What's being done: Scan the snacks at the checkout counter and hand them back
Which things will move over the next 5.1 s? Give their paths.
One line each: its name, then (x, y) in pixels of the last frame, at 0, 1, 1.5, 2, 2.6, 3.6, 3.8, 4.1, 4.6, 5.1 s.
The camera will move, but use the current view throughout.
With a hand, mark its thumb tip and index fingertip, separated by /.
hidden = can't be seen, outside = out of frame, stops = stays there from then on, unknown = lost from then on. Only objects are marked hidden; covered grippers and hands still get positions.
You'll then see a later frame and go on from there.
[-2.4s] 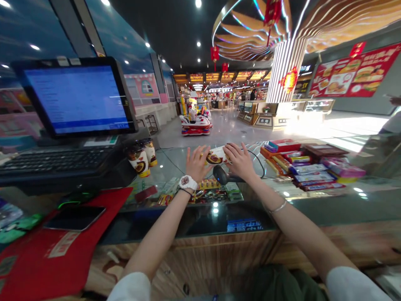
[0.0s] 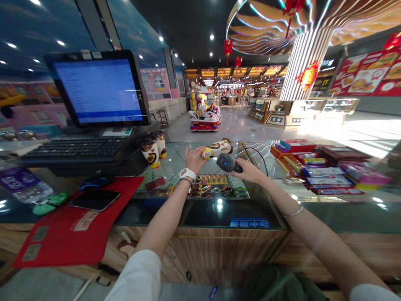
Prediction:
white and brown snack cup: (219, 148) (218, 147) (216, 143) (246, 137) (295, 147) (281, 151) (276, 146) (270, 139) (267, 137) (266, 134)
dark handheld barcode scanner: (231, 165) (229, 163) (218, 174) (234, 170) stops
left hand: (207, 157)/(207, 148) (206, 157)/(205, 147) (206, 155)/(202, 144) (236, 154)/(228, 142) (280, 170)/(277, 155) (262, 172)/(258, 168) (260, 172)/(255, 168) (259, 172)/(257, 166) (258, 169)/(257, 160) (260, 155)/(260, 146)
right hand: (230, 174)/(232, 169) (226, 172)/(228, 166) (220, 183)/(217, 171) (244, 151)/(246, 145) (287, 162)/(301, 146) (270, 183)/(272, 166) (264, 173)/(269, 159) (258, 160)/(264, 151) (256, 155)/(263, 146) (259, 155)/(261, 146)

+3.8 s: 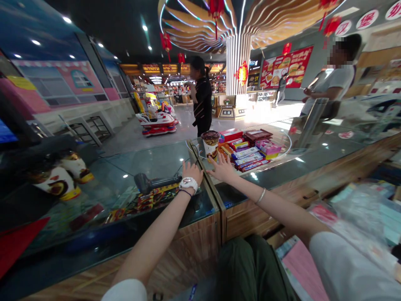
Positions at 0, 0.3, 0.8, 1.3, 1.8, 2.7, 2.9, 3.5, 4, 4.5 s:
white and brown snack cup: (211, 144) (207, 138) (205, 136) (205, 133) (204, 138) stops
white and brown snack cup: (56, 181) (56, 181) (56, 181) (56, 181) (56, 181) (56, 181) (50, 184) (57, 186) (67, 181) (101, 155)
left hand: (203, 170)/(200, 168) (203, 170)/(201, 165) (202, 168)/(201, 159) (203, 154)/(202, 146) (200, 153)/(197, 146) (97, 182)/(88, 172) (69, 193)/(40, 190) (77, 192)/(45, 194) (82, 184)/(55, 186) (111, 162)/(94, 158)
right hand: (206, 171)/(209, 156) (201, 160)/(206, 149) (200, 155)/(205, 145) (204, 153)/(204, 145) (204, 152)/(205, 143) (129, 187)/(125, 173) (105, 196)/(100, 180) (87, 198)/(79, 183) (90, 193)/(81, 179) (131, 176)/(111, 157)

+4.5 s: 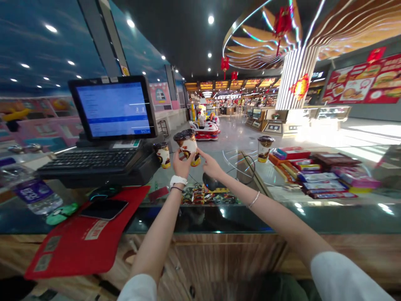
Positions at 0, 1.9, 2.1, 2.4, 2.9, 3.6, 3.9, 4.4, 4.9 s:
white and brown snack cup: (187, 146) (235, 159) (237, 158) (242, 158) (242, 157) (231, 151) (232, 152) (225, 147) (222, 149)
dark handheld barcode scanner: (213, 182) (213, 182) (213, 182) (213, 182) (213, 182) (218, 182) (217, 183) (226, 171) (231, 164)
left hand: (193, 153)/(183, 148) (230, 158)/(228, 157) (230, 158)/(226, 152) (233, 166)/(231, 153) (230, 164)/(230, 155) (219, 160)/(219, 151) (219, 160)/(219, 151) (215, 157)/(213, 151) (212, 161)/(211, 155)
right hand: (203, 166)/(194, 149) (235, 166)/(233, 153) (239, 163)/(235, 151) (240, 163)/(235, 151) (239, 164)/(234, 151) (223, 189)/(218, 176) (225, 189)/(217, 178) (232, 178)/(229, 170) (234, 172)/(232, 165)

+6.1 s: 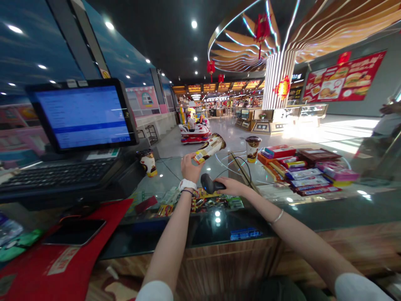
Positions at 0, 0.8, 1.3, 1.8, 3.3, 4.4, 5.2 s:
white and brown snack cup: (210, 148) (251, 154) (267, 156) (265, 163) (257, 151) (260, 157) (260, 157)
left hand: (203, 162)/(196, 155) (244, 171)/(237, 167) (262, 175)/(262, 171) (260, 183)/(262, 177) (253, 175)/(256, 164) (197, 173)/(197, 163) (151, 182)/(147, 172)
right hand: (216, 193)/(212, 183) (246, 170)/(247, 160) (262, 171)/(267, 161) (265, 182)/(268, 167) (266, 173)/(259, 160) (211, 174)/(206, 159) (160, 177)/(161, 166)

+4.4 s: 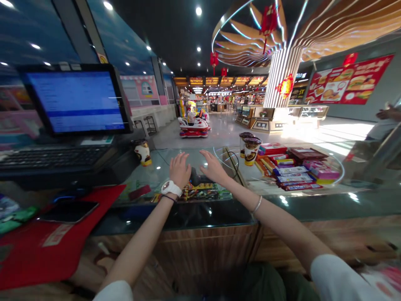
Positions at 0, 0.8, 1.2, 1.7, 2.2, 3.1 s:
white and brown snack cup: (142, 152) (142, 155) (144, 155) (145, 155) (162, 146) (218, 147)
left hand: (188, 165)/(189, 155) (144, 171)/(140, 161) (145, 170)/(140, 159) (146, 168)/(137, 156) (166, 158)/(154, 145) (205, 160)/(199, 146)
right hand: (201, 166)/(198, 151) (153, 167)/(155, 156) (150, 168)/(153, 156) unknown

